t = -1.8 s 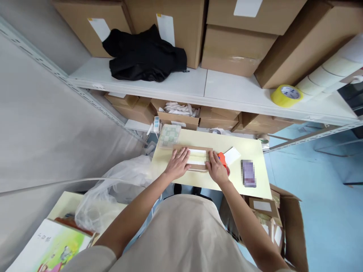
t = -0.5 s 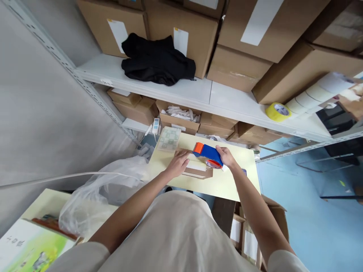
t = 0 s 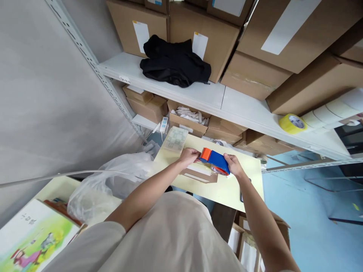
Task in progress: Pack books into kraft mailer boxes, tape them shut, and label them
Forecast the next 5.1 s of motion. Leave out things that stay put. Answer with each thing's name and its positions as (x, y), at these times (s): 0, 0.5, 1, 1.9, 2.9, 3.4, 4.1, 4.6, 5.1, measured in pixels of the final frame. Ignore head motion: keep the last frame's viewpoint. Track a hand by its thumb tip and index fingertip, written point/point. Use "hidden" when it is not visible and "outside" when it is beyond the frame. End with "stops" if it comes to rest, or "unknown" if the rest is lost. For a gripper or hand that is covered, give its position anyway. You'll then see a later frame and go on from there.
small kraft mailer box: (200, 172) (200, 172) (200, 172) (204, 168) (203, 164) (201, 165) (194, 172) stops
blue and orange tape dispenser: (215, 161) (214, 165) (212, 164) (230, 175) (229, 185) (225, 179) (228, 186) stops
left hand: (202, 154)/(202, 156) (178, 152)/(175, 155) (178, 158)/(176, 153) (183, 175)/(194, 155) (209, 189)/(214, 175) (210, 186)/(215, 173) (178, 169)/(176, 160) (185, 154)/(186, 152) (177, 168)/(179, 161)
right hand: (223, 154)/(225, 164) (217, 161)/(225, 169) (215, 160)/(224, 168) (232, 172)/(239, 179) (231, 183)/(237, 190) (226, 181)/(228, 186) (204, 189)/(210, 173) unknown

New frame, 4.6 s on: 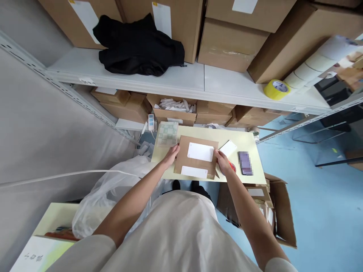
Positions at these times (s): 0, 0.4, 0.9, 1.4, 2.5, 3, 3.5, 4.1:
wrapped pack of books: (167, 134) (167, 134) (167, 134) (167, 134) (167, 134) (167, 131) (167, 130) (189, 121)
left hand: (179, 147)/(180, 145) (176, 162)/(176, 154) (182, 167)/(178, 153) (176, 152)/(175, 145) (186, 162)/(180, 145) (165, 140)/(160, 138) (165, 140)/(163, 137) (172, 136)/(174, 127)

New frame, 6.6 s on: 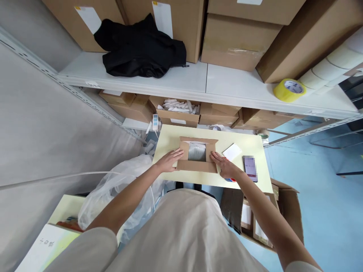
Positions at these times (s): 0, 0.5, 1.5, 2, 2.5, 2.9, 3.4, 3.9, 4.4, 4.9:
blue and orange tape dispenser: (230, 178) (230, 178) (230, 178) (235, 157) (211, 148) (212, 149) (219, 152) (217, 153) (216, 155) (229, 153)
left hand: (179, 170)/(185, 155) (182, 154)/(177, 144) (196, 162)/(197, 146) (197, 163)/(197, 148) (199, 164)/(199, 152) (195, 147)/(196, 147) (177, 149)/(176, 152) (180, 155)/(179, 157) (189, 159)/(182, 145) (193, 165)/(196, 144)
right hand: (218, 171)/(210, 156) (212, 156)/(220, 141) (215, 162)/(219, 153) (235, 164)/(234, 163) (213, 139)/(222, 147) (217, 142)/(225, 150) (217, 148)/(226, 154) (218, 149)/(227, 155) (217, 148)/(226, 155) (229, 150)/(237, 156)

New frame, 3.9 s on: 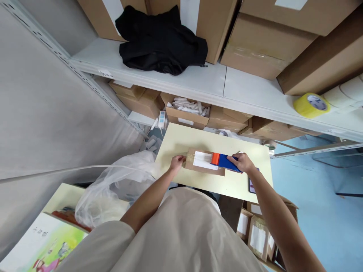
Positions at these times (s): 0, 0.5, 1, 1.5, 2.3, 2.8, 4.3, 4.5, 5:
small kraft mailer box: (204, 162) (204, 163) (208, 160) (202, 157) (201, 157) (206, 158) (200, 156) (206, 156) (205, 156)
blue and orange tape dispenser: (226, 162) (227, 163) (241, 163) (238, 163) (231, 165) (237, 175) (235, 177) (235, 177) (234, 173)
left hand: (185, 157)/(185, 159) (195, 163)/(189, 147) (199, 170)/(204, 148) (213, 178)/(217, 153) (216, 180)/(220, 166) (209, 158)/(206, 145) (189, 151)/(183, 144) (202, 152)/(199, 140) (221, 153)/(220, 149)
right hand: (227, 157)/(237, 164) (227, 156)/(235, 164) (238, 159)/(246, 166) (234, 158)/(241, 165) (225, 161)/(230, 163) (240, 178)/(240, 180) (215, 160)/(216, 156) (226, 177)/(229, 174) (235, 180)/(234, 180)

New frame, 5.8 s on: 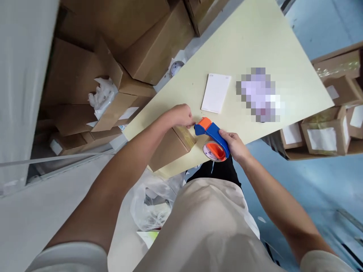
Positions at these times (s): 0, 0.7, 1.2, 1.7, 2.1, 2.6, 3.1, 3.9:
small kraft mailer box: (170, 145) (166, 152) (161, 152) (158, 148) (160, 148) (157, 140) (147, 139) (149, 139)
blue and orange tape dispenser: (213, 139) (204, 164) (196, 141) (178, 120) (204, 139) (196, 133) (195, 125) (169, 111)
left hand: (191, 123)/(184, 124) (182, 129)/(180, 125) (168, 131)/(165, 126) (169, 130)/(163, 113) (167, 129)/(162, 115) (154, 132)/(134, 123) (161, 132)/(145, 115) (158, 131)/(136, 110)
right hand: (220, 132)/(215, 142) (209, 155)/(203, 160) (200, 132)/(194, 139) (177, 115)/(178, 112) (213, 148)/(202, 130) (201, 142)/(195, 126) (204, 137)/(192, 121) (176, 116)/(165, 106)

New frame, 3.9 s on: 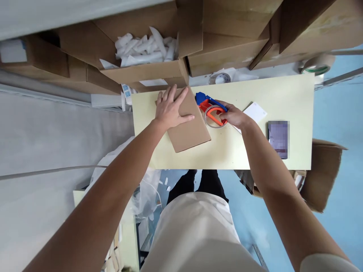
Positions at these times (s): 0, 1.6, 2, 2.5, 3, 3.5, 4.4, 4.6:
small kraft mailer box: (184, 122) (181, 125) (179, 126) (176, 131) (179, 131) (186, 139) stops
blue and orange tape dispenser: (212, 110) (223, 128) (217, 177) (215, 166) (260, 120) outside outside outside
left hand: (192, 119)/(186, 89) (204, 137)/(202, 107) (205, 136)/(201, 106) (196, 134)/(191, 110) (175, 138)/(171, 122) (178, 146)/(173, 131) (175, 159)/(156, 139) (174, 157)/(161, 139)
right hand: (218, 118)/(210, 103) (232, 136)/(222, 120) (225, 175)/(213, 158) (220, 178)/(210, 157) (305, 180)/(327, 128) unknown

